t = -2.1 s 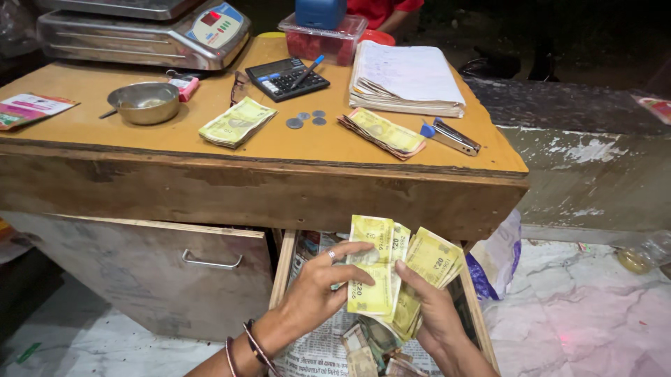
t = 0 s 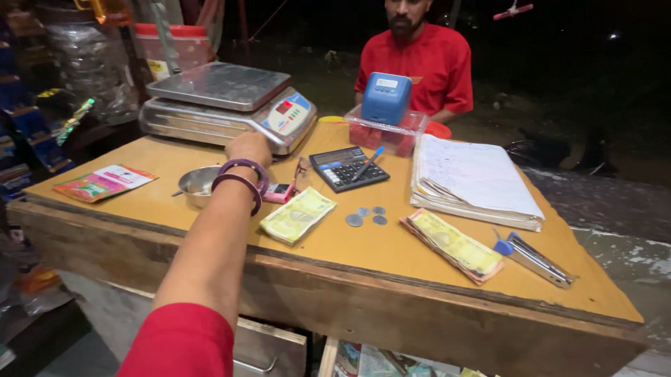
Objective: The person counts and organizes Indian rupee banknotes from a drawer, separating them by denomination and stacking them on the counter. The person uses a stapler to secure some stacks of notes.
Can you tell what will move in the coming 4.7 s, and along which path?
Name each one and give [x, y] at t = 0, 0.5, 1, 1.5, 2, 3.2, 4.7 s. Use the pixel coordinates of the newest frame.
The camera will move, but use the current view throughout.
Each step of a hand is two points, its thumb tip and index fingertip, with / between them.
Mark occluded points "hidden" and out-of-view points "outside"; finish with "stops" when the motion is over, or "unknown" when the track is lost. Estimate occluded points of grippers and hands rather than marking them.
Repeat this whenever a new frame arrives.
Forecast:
bunch of yellow 20-rupee notes: hidden hidden hidden outside outside [465, 342] [394, 236]
black key with keyring: hidden [287, 154] [349, 158] [353, 172] [353, 172] hidden hidden
left hand: [266, 155]/[260, 149] [291, 136]/[275, 120] [333, 144]/[329, 138] [440, 359]/[425, 318] outside [401, 344]/[423, 332] [353, 236]/[367, 210]

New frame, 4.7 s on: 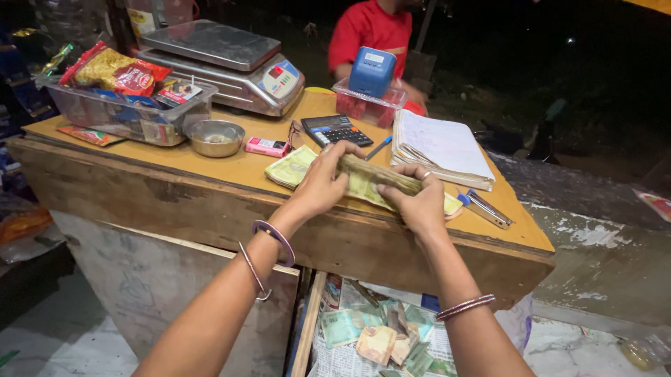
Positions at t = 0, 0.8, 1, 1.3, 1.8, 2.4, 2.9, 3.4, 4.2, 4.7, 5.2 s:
bunch of yellow 20-rupee notes: [377, 180] [372, 175] [375, 175] [373, 183] [388, 192] [389, 192] [387, 194] [409, 244] [433, 336] [416, 343] [426, 314]
left hand: [343, 179]/[357, 157] [336, 176]/[343, 143] [334, 177]/[343, 145] [334, 181]/[342, 155] [364, 184]/[372, 172] [362, 183]/[376, 168] [364, 182]/[369, 178] [407, 246]/[412, 214] [430, 372]/[435, 359] [433, 319]/[441, 322] [413, 291]/[404, 258]
right hand: [378, 190]/[392, 177] [384, 188]/[398, 165] [383, 191]/[401, 166] [382, 194]/[390, 176] [395, 195]/[434, 157] [395, 197]/[398, 172] [397, 202]/[393, 181] [415, 235]/[406, 218] [424, 327]/[405, 319] [410, 343]/[398, 336] [426, 330]/[425, 310]

